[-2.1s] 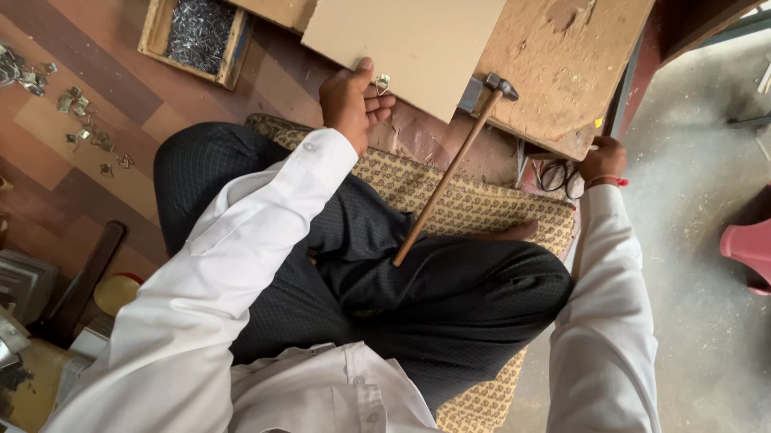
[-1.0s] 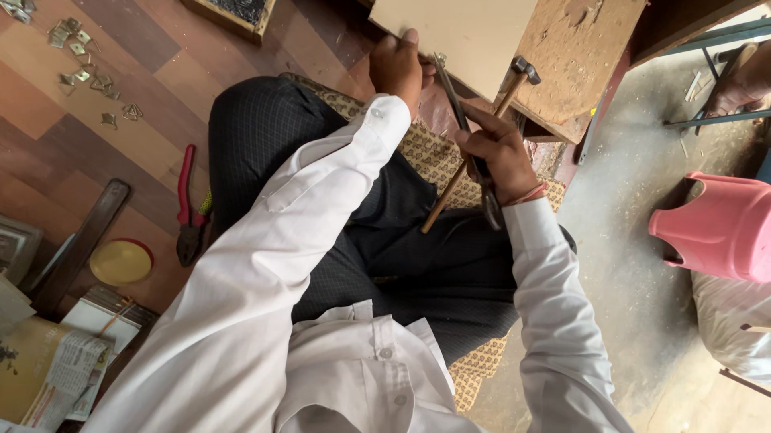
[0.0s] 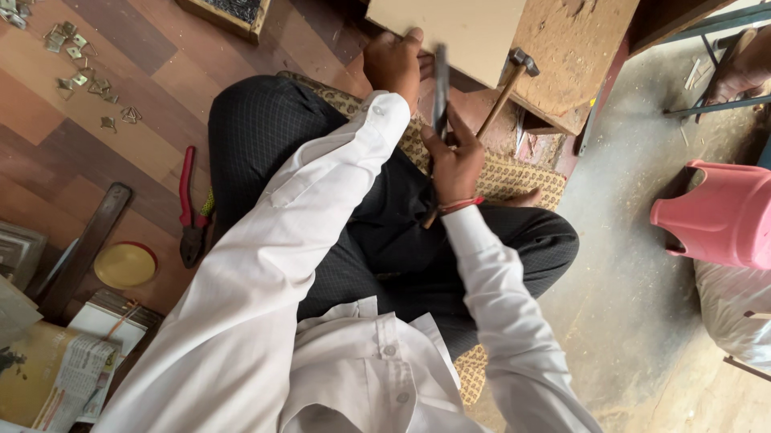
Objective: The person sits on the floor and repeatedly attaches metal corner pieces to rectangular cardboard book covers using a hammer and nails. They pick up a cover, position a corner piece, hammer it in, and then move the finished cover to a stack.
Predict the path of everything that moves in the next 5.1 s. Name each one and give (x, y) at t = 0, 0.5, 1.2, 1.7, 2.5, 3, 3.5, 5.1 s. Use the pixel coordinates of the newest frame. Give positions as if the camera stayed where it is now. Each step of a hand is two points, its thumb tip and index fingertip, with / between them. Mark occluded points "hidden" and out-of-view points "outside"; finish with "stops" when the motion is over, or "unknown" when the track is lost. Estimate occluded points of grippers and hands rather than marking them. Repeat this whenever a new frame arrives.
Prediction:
tan cardboard cover: (455, 29) (439, 19) (463, 15) (450, 16) (450, 19) (451, 17) (458, 15) hidden
large steel scissors: (440, 120) (491, 105) (491, 58) (492, 53) (496, 54) (496, 52) (501, 43) (493, 58)
left hand: (416, 30)/(418, 41) (422, 38)/(418, 38) (400, 34)/(418, 8) (400, 40)/(416, 17) (410, 37)/(420, 20) stops
right hand: (427, 130)/(452, 104) (487, 98)/(497, 77) (472, 56)/(466, 29) (462, 66)/(459, 29) (465, 64)/(461, 30) (467, 63)/(461, 33) (468, 58)/(462, 30) (448, 62)/(460, 48)

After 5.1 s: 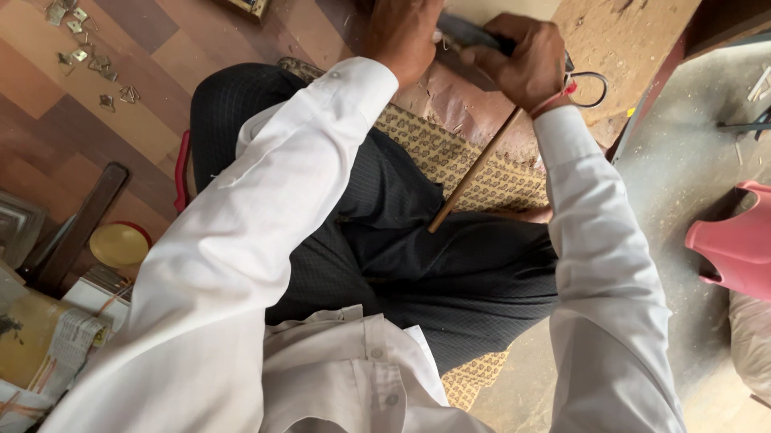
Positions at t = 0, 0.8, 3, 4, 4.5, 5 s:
tan cardboard cover: hidden (504, 22) hidden (486, 28) (492, 40) (473, 20)
large steel scissors: (518, 54) (496, 90) (475, 63) (514, 111) (599, 125) (624, 95)
right hand: (466, 55)/(482, 40) (464, 68)/(488, 78) (456, 48)/(476, 53) (509, 57)/(515, 62) (639, 48)/(626, 75) (659, 33)/(657, 25)

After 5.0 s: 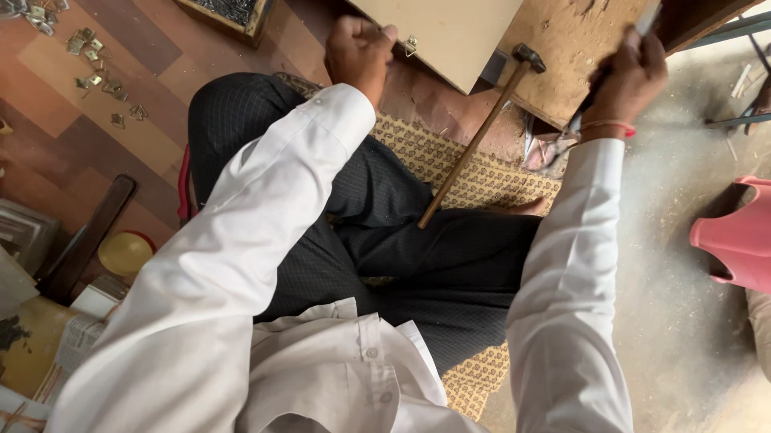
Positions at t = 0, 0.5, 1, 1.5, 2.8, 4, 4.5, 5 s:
tan cardboard cover: (446, 30) (459, 20) (460, 7) (459, 7) outside (432, 23) (431, 67) (431, 57)
large steel scissors: (596, 90) (513, 84) (511, 78) (507, 73) (514, 90) (509, 54) (545, 63) (580, 72)
left hand: (391, 24)/(375, 32) (410, 15)/(404, 18) (413, 20)/(406, 19) (419, 28)/(406, 25) (407, 43)/(402, 32) (385, 45)/(399, 32) (389, 51)/(389, 39) (396, 49)/(395, 42)
right hand: (620, 31)/(617, 23) (454, 61)/(435, 50) (449, 51)/(434, 41) (449, 48)/(437, 40) (469, 65)/(452, 44) (428, 41)/(427, 27) unknown

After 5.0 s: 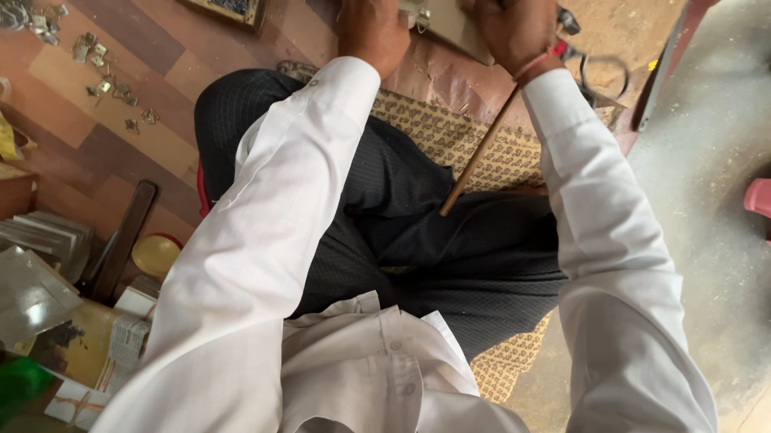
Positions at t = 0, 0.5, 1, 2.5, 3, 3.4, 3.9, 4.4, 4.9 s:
tan cardboard cover: (443, 19) outside outside hidden outside outside outside outside outside
large steel scissors: (619, 21) (660, 27) (633, 13) stops
small wooden-handled hammer: (496, 123) (496, 123) (486, 139) (534, 83) (516, 103) (551, 93) (498, 109) (538, 100) (482, 102)

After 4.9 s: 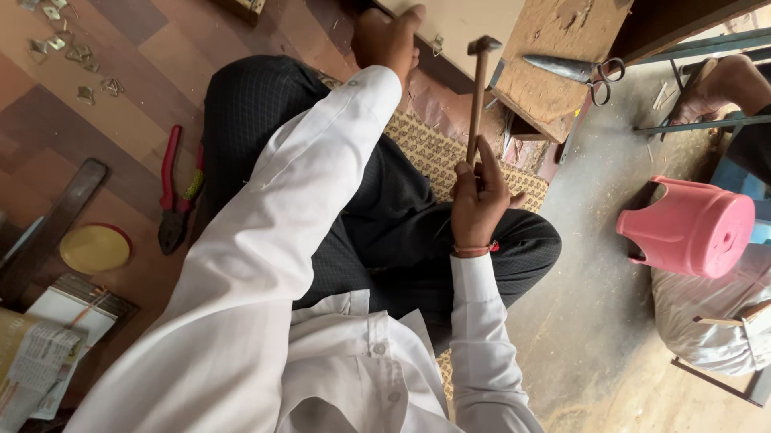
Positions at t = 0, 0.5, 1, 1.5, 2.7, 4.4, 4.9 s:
tan cardboard cover: (464, 22) (477, 15) (471, 35) (463, 24) outside (487, 24) (479, 37)
small wooden-handled hammer: (475, 120) (460, 103) (501, 93) (471, 105) (474, 148) (470, 112) (473, 121)
left hand: (414, 8)/(401, 20) (424, 10)/(410, 25) (422, 10)/(411, 23) (421, 8)/(408, 26) outside outside outside
right hand: (462, 163)/(484, 137) (462, 144)/(470, 119) (465, 148)/(487, 120) (460, 145)/(476, 122) (468, 149)/(470, 131) (463, 169)/(479, 144) (458, 161)/(476, 133)

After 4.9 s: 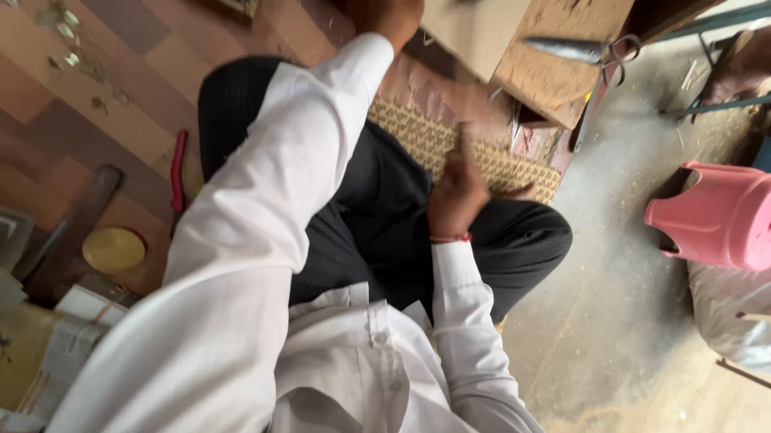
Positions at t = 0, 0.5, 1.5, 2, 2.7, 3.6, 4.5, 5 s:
tan cardboard cover: (476, 24) (477, 29) outside outside (488, 41) outside hidden hidden
small wooden-handled hammer: (465, 108) (465, 93) (479, 152) stops
right hand: (455, 151)/(471, 121) (452, 159)/(469, 128) (442, 64)/(491, 50) (492, 77)/(512, 67) (512, 109)/(518, 83) (547, 106)/(537, 97) (535, 95)/(531, 92) (535, 96)/(530, 92)

